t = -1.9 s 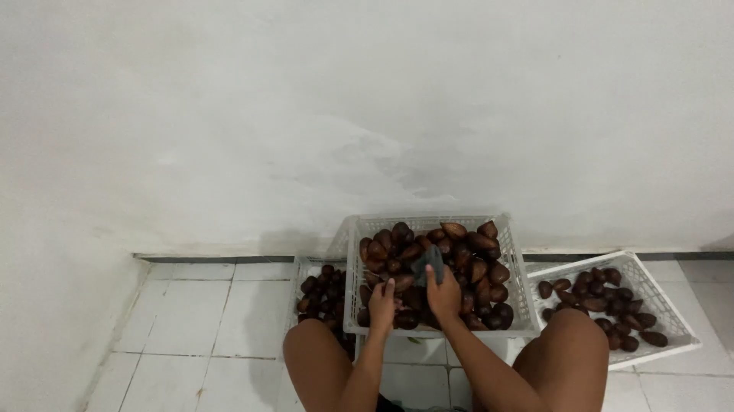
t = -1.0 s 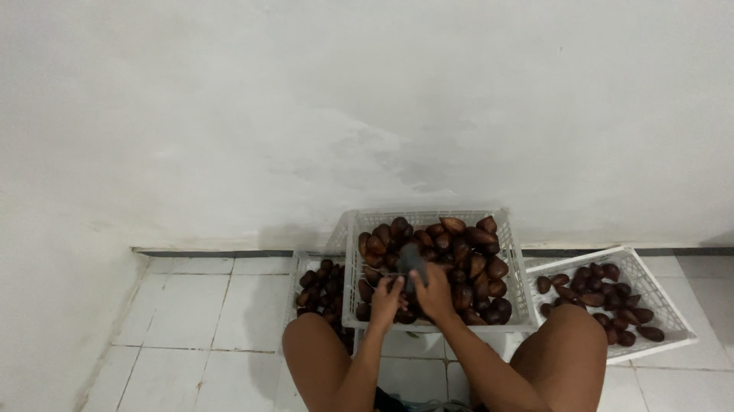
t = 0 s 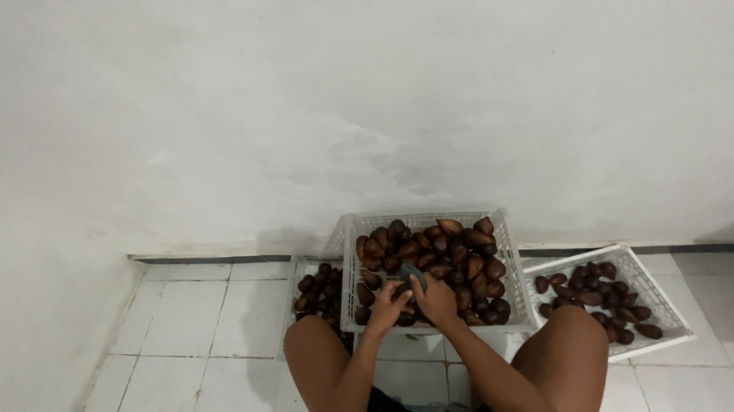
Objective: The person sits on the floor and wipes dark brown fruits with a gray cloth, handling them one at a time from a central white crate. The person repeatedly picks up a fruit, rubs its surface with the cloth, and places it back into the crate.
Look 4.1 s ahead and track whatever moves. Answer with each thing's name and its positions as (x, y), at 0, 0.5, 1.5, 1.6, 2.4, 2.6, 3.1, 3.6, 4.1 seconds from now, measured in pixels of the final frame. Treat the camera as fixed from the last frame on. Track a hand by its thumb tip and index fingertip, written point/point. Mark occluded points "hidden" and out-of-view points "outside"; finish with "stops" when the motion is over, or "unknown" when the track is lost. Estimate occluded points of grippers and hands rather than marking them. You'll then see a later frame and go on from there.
gray cloth with yellow underside: (412, 276) (421, 269) (417, 270) (418, 270) (422, 274) (433, 269) (415, 277) (424, 286) (424, 285)
left hand: (413, 289)/(409, 285) (406, 283)/(393, 279) (404, 291)/(399, 284) (404, 289)/(398, 279) (422, 301)/(411, 288) (417, 298)/(409, 287) (404, 296)/(405, 278) (416, 299)/(411, 286) (416, 298)/(409, 286)
right hand: (412, 275)/(420, 291) (430, 265)/(426, 275) (419, 271)/(416, 283) (421, 271)/(420, 284) (417, 274)/(423, 284) (425, 272)/(432, 281) (411, 288)/(420, 275) (426, 298)/(429, 276) (426, 298)/(430, 277)

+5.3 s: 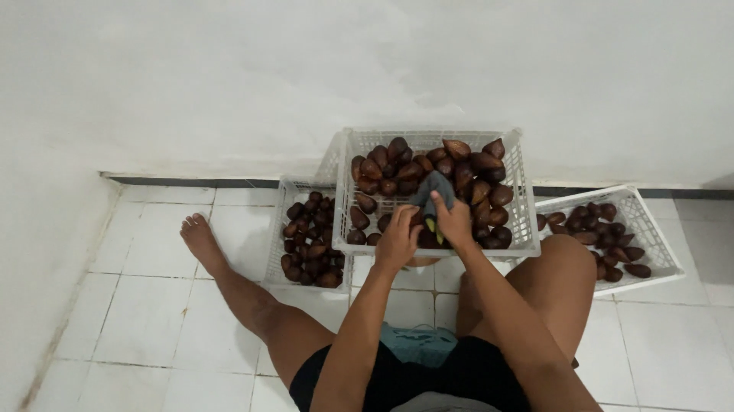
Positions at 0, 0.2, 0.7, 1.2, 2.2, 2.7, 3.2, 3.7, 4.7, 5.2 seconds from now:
gray cloth with yellow underside: (434, 193) (451, 188) (435, 193) (444, 188) (446, 188) (433, 198) (438, 194) (433, 200) stops
left hand: (418, 223)/(419, 210) (415, 216)/(408, 204) (419, 222)/(416, 212) (411, 214)/(405, 206) (408, 217)/(405, 213) (407, 214)/(398, 205) (406, 215)/(394, 197) (403, 215)/(397, 194) stops
right hand: (436, 193)/(438, 215) (451, 190)/(452, 204) (428, 201)/(436, 196) (446, 195)/(446, 188) (450, 191)/(448, 187) (431, 206)/(431, 198) (435, 204)/(436, 202) (424, 207)/(429, 209) (431, 205)/(431, 207) (422, 209)/(426, 211)

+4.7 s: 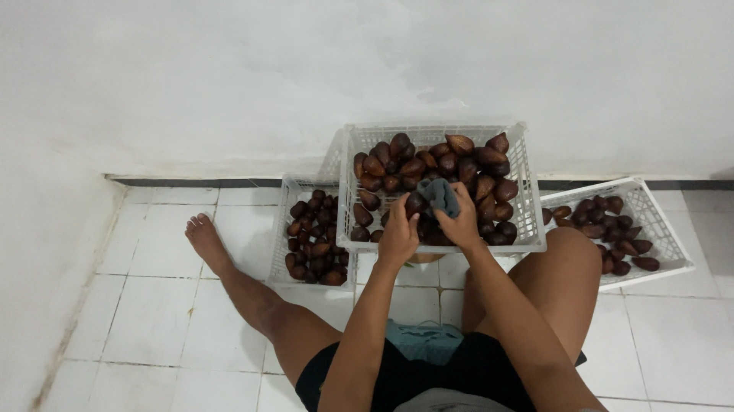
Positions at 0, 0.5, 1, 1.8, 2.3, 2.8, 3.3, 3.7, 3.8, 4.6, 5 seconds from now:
left hand: (413, 213)/(408, 193) (409, 212)/(405, 194) (416, 210)/(406, 196) (416, 222)/(420, 211) (426, 222)/(421, 209) (418, 211)/(407, 205) (415, 210)/(405, 202) (414, 209)/(404, 201) (414, 210)/(404, 201) (416, 215)/(413, 201) (416, 222)/(418, 213)
right hand: (437, 201)/(436, 203) (428, 205)/(431, 207) (438, 194)/(444, 189) (432, 193)/(433, 211) (446, 182)/(446, 214) (458, 176)/(451, 187) (456, 178)/(453, 179) (445, 189)/(436, 192) (444, 188)/(436, 192) (440, 200)/(446, 175) (418, 208)/(422, 196)

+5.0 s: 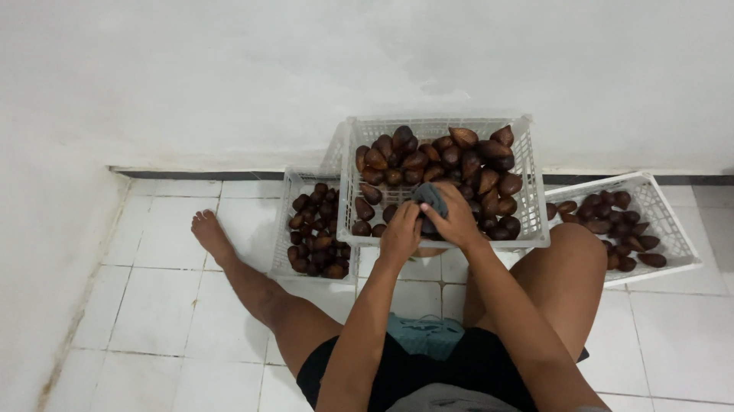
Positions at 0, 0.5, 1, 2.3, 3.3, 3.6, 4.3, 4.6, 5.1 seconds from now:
gray cloth with yellow underside: (430, 201) (442, 200) (441, 190) (437, 192) (297, 251) (296, 239) (298, 216) (291, 237) (316, 232)
dark brown fruit: (420, 204) (419, 202) (417, 203) (420, 209) (294, 247) (297, 224) (304, 186) stops
left hand: (418, 219)/(421, 209) (423, 210)/(412, 203) (418, 212)/(410, 205) (422, 215)/(415, 203) (251, 232)/(250, 225) (262, 255)/(262, 250) (272, 251)/(275, 248) (269, 261)/(273, 259) (313, 235)/(295, 225)
right hand: (421, 204)/(425, 192) (440, 180)/(442, 191) (440, 193)/(444, 180) (442, 176)/(440, 202) (280, 241)/(287, 245) (284, 201)/(311, 225) (288, 194)/(309, 206) (280, 222)/(305, 225) (312, 232)/(307, 211)

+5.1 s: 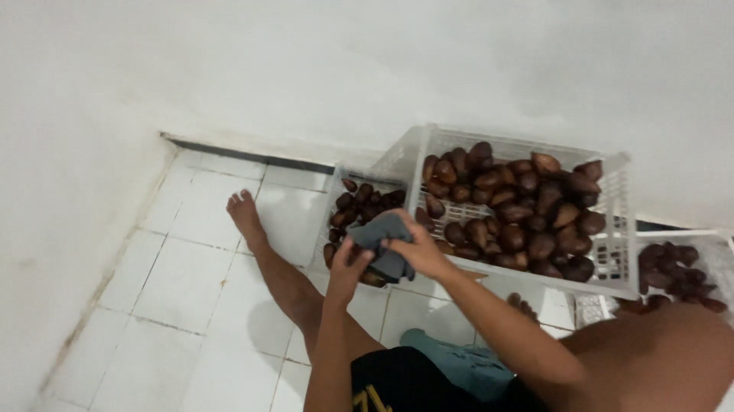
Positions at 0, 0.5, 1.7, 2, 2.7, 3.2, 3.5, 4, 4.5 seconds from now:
gray cloth with yellow underside: (382, 243) (492, 232) (657, 154) (667, 150) (631, 160) (558, 181) (532, 202) (562, 180) (536, 201)
dark brown fruit: hidden hidden hidden hidden (511, 214) (514, 214) (502, 218) (536, 203) (512, 218)
left hand: (380, 245)/(356, 231) (483, 221)/(464, 196) (503, 220)/(496, 214) (486, 245)/(475, 221) (510, 219)/(509, 191) (522, 223)/(514, 199) (523, 220)/(511, 208) (529, 217)/(524, 188) (526, 212)/(521, 218)
right hand: (380, 242)/(376, 220) (516, 253)/(506, 221) (649, 150)/(648, 148) (660, 143)/(661, 136) (620, 172)/(641, 143) (578, 208)/(575, 151) (522, 221)/(519, 186) (578, 152)/(550, 173) (525, 204)/(524, 183)

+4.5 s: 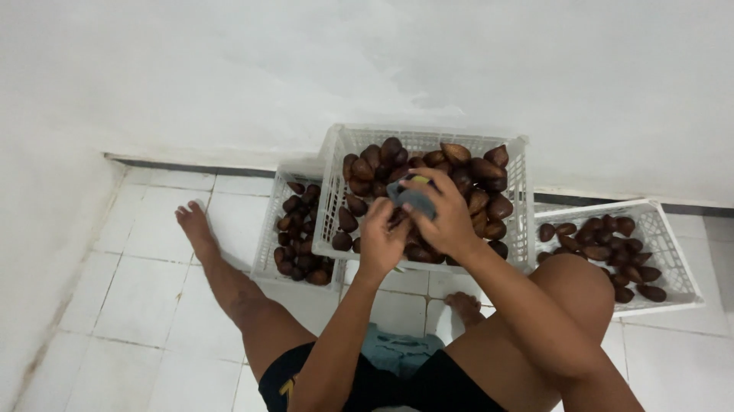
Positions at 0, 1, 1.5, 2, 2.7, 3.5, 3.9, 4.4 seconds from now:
gray cloth with yellow underside: (414, 197) (443, 186) (438, 200) (433, 207) (454, 217) (420, 208) (450, 210) (468, 177)
dark brown fruit: (398, 215) (415, 204) (433, 223) (401, 186) (436, 221) (408, 224) (429, 210) (410, 208)
left hand: (410, 208)/(407, 214) (412, 209)/(412, 206) (426, 227)/(431, 217) (404, 204)/(391, 192) (427, 231)/(434, 211) (420, 222)/(411, 221) (424, 218)/(420, 203) (415, 217)/(402, 209)
right hand: (404, 201)/(402, 180) (443, 177)/(439, 166) (429, 195)/(430, 209) (437, 181)/(431, 192) (437, 189)/(435, 203) (431, 215)/(416, 191) (442, 179)/(439, 193) (472, 181)/(477, 165)

